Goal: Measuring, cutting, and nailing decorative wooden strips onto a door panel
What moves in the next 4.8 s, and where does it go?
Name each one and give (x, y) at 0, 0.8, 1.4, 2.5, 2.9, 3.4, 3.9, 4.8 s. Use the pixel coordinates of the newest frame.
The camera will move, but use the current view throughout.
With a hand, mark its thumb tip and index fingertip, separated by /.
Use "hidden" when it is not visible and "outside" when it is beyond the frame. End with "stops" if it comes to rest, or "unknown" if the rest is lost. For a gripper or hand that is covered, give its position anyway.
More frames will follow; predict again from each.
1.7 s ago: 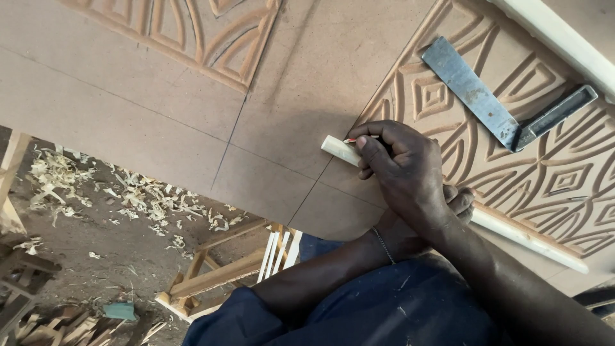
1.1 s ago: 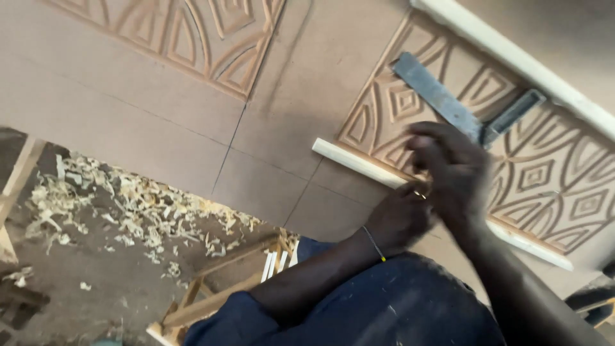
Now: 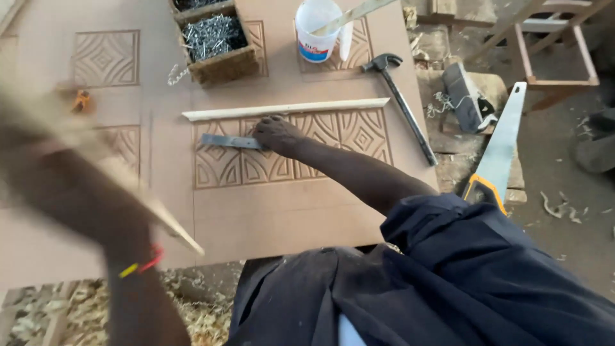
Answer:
pale wooden moulding strip: (106, 168) (235, 182) (288, 104) (242, 165) (237, 173) (237, 173) (239, 172) (293, 108)
metal try square: (240, 143) (377, 115) (312, 91) (277, 92) (276, 95) (274, 92) (276, 95) (316, 78)
short red pencil: hidden hidden hidden (318, 89) (298, 89) (304, 94) (310, 98) hidden
left hand: (70, 132)/(83, 128) (276, 129)/(275, 121) (284, 115)/(281, 108) (293, 115)/(292, 101) (293, 115)/(291, 103) (293, 114)/(291, 103) (294, 116)/(291, 103) (290, 115)/(288, 110)
right hand: (258, 145)/(255, 139) (373, 132)/(375, 126) (328, 99)/(329, 93) (318, 89)/(315, 86) (303, 88)/(302, 86) (297, 91)/(299, 92) (306, 98)/(304, 99) (326, 89)/(323, 80)

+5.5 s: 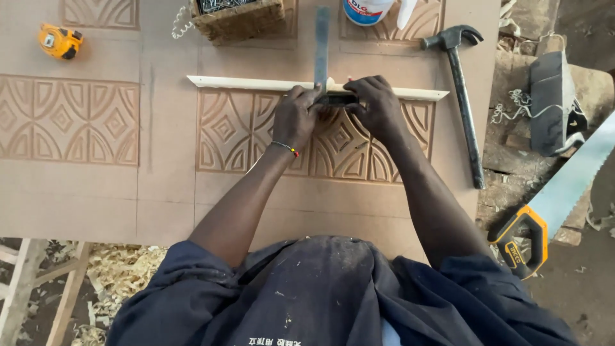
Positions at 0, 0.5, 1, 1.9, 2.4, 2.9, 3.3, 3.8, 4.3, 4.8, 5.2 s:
pale wooden moulding strip: (256, 163) (254, 163) (256, 159) (258, 149) (259, 149) (256, 154) (251, 157) (249, 168) stops
short red pencil: (350, 80) (355, 80) (356, 86) (357, 84) (357, 84) (358, 81) (341, 83) (334, 87) (335, 82) (337, 79) (336, 87)
left hand: (323, 108)/(322, 91) (326, 105)/(321, 86) (326, 107)/(320, 83) (325, 105)/(318, 84) (325, 105)/(319, 85) (325, 105)/(319, 84) (318, 98)/(319, 78) (325, 99)/(322, 83) stops
right hand: (341, 108)/(343, 87) (349, 100)/(349, 84) (350, 95)/(350, 83) (349, 90)/(350, 79) (348, 90)/(350, 79) (347, 86)/(350, 74) (339, 73)/(338, 69) (329, 80)/(329, 80) (331, 72)/(331, 73) stops

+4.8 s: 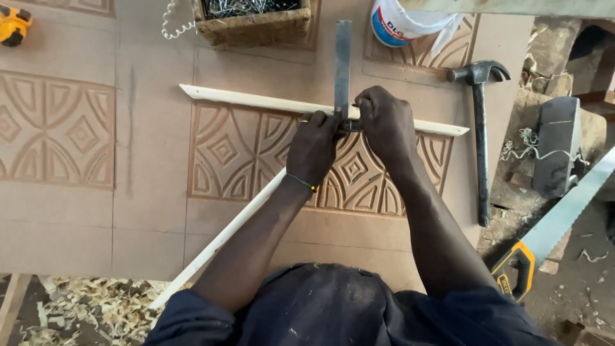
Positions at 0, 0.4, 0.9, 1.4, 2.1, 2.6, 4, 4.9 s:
pale wooden moulding strip: (255, 205) (254, 205) (254, 205) (255, 203) (256, 197) (339, 119) (298, 306) (575, 211)
metal try square: (341, 94) (341, 94) (341, 94) (341, 95) (356, 69) (355, 75) stops
short red pencil: (356, 105) (353, 112) (354, 104) (361, 106) (377, 74) (392, 69) stops
handsaw with orange and black handle: (553, 229) (553, 229) (553, 229) (553, 229) (553, 229) (553, 229) outside (571, 330)
left hand: (346, 130)/(341, 114) (344, 132)/(341, 113) (343, 131)/(339, 117) (344, 131)/(341, 115) (333, 130)/(334, 114) (335, 129)/(334, 118) (412, 254)/(411, 242) (567, 220)/(575, 206)
right hand: (359, 102)/(357, 104) (357, 103)/(356, 106) (361, 98)/(359, 99) (361, 118)/(359, 109) (384, 112)/(384, 92) (474, 263)/(496, 259) outside outside

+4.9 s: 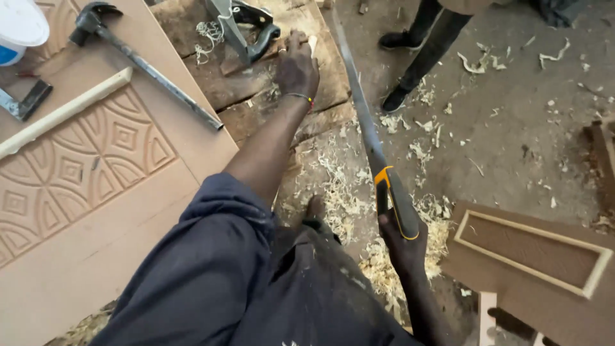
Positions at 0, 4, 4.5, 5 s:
handsaw with orange and black handle: (373, 149) (366, 43) (358, 40) (354, 25)
left hand: (314, 58)/(308, 41) (313, 32)/(315, 21) unknown
right hand: (381, 216)/(386, 221) (378, 91)/(382, 94) (371, 94)/(372, 86) (363, 79)/(367, 70)

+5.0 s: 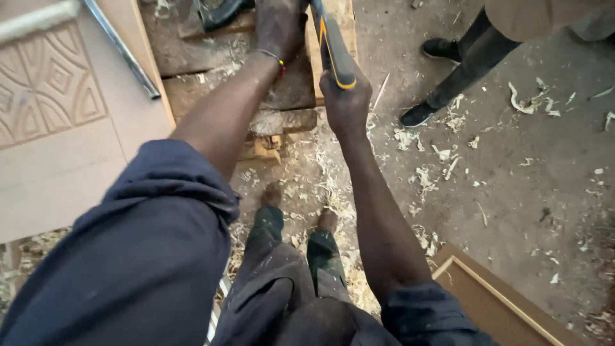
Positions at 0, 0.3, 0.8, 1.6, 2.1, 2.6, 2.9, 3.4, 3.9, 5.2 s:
pale wooden moulding strip: hidden (216, 306) (218, 291) outside (168, 192) (38, 244) (14, 190) (1, 152) (11, 177) (11, 177)
handsaw with orange and black handle: (323, 24) (347, 144) (344, 150) (368, 219) (241, 117) (137, 20) (66, 59) stops
left hand: (301, 18)/(303, 3) (294, 15)/(301, 11) (295, 16)/(300, 11) (310, 18)/(300, 19) (39, 220)/(19, 190) outside outside outside outside outside
right hand: (329, 93)/(337, 83) (349, 189)/(361, 176) (347, 191)/(355, 178) (365, 271)/(369, 273) (258, 192)/(262, 163) (187, 102)/(157, 73) (31, 150)/(16, 121) outside outside outside

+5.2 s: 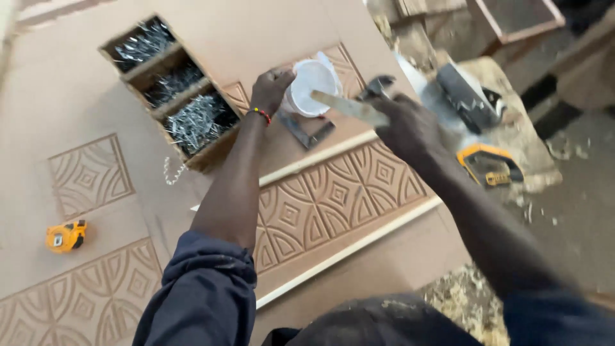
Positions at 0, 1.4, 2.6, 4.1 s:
pale wooden moulding strip: (351, 248) (339, 244) (336, 238) (348, 234)
flat wooden glue stick: (370, 115) (380, 163) (491, 251) (388, 300)
white plastic glue tub: (311, 88) (306, 130) hidden hidden
left hand: (294, 67)/(289, 73) (267, 301)/(259, 283) (246, 311)/(229, 292) (248, 296)/(236, 288)
right hand: (383, 122)/(375, 102) (381, 161)/(368, 151) (504, 268)/(500, 243) (422, 324)/(398, 304)

